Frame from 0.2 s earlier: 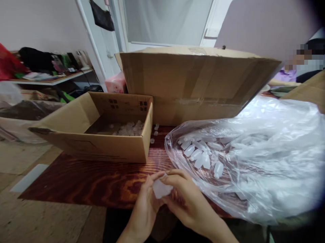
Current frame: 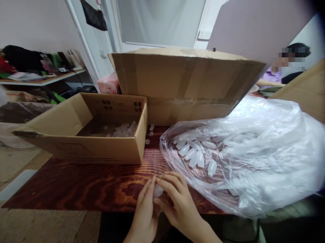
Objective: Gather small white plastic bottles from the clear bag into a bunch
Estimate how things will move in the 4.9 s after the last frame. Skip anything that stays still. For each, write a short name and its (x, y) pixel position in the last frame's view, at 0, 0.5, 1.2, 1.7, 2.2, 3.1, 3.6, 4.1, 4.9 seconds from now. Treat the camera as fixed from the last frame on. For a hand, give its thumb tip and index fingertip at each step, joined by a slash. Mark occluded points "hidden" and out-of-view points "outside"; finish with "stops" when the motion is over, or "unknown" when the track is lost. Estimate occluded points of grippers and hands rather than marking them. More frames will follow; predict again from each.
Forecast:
bunch of small white plastic bottles: (158, 190) (152, 192) (160, 190) (160, 199) (165, 190) (181, 202) (166, 203) (159, 187) (166, 193)
left hand: (158, 181)/(155, 178) (144, 178)/(153, 189) (158, 182)/(164, 180) (156, 179)/(159, 184) (158, 178)/(163, 175) unknown
right hand: (158, 202)/(154, 185) (193, 156)/(195, 152) (166, 207)/(158, 201) (199, 158)/(199, 150) (170, 205)/(170, 193) (173, 201)/(175, 188) (169, 210)/(163, 184) (210, 169)/(206, 167) (176, 197)/(170, 189)

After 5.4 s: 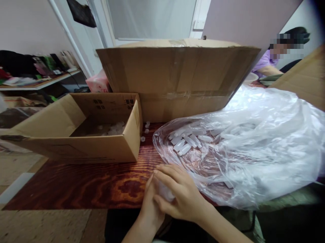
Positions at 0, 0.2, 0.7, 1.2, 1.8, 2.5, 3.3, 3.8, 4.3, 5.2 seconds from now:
bunch of small white plastic bottles: (164, 190) (162, 191) (156, 181) (151, 176) (150, 179) (150, 178) (138, 186) (138, 181) (132, 184) (129, 180)
small translucent bottle caps: (147, 128) (147, 128) (147, 128) (147, 128) (147, 128) (147, 128) (147, 128) hidden hidden (161, 134)
right hand: (158, 199)/(152, 179) (157, 196)/(154, 183) (180, 154)/(175, 153) (165, 178)/(162, 172) (178, 148)/(173, 148) (154, 205)/(150, 207) (145, 205)/(124, 189) (147, 141)/(144, 140) (145, 136)/(145, 132) (157, 128)/(157, 126)

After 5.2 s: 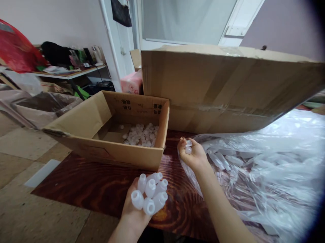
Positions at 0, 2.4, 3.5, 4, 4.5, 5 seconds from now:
bunch of small white plastic bottles: (150, 192) (188, 219) (184, 211) (184, 210) (170, 204) (168, 213)
small translucent bottle caps: (188, 146) (207, 199) (219, 192) (203, 194) hidden hidden
left hand: (146, 175)/(155, 173) (185, 190)/(191, 197) (180, 185)/(191, 187) (178, 184)/(190, 186) (168, 185)/(174, 180) (168, 193)/(176, 183)
right hand: (184, 139)/(186, 138) (201, 204)/(203, 198) (211, 188)/(210, 184) (204, 189)/(200, 186) (209, 205)/(209, 210) (236, 217)/(231, 208)

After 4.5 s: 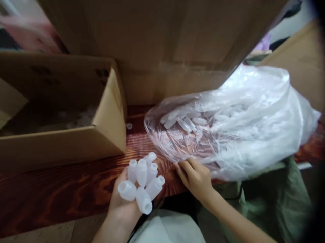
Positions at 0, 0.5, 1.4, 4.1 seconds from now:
bunch of small white plastic bottles: (142, 182) (140, 192) outside outside
left hand: (137, 167)/(145, 158) (138, 174)/(146, 160) (169, 230)/(172, 240) outside
right hand: (180, 169)/(180, 172) (200, 171)/(196, 165) (213, 236)/(210, 224) outside

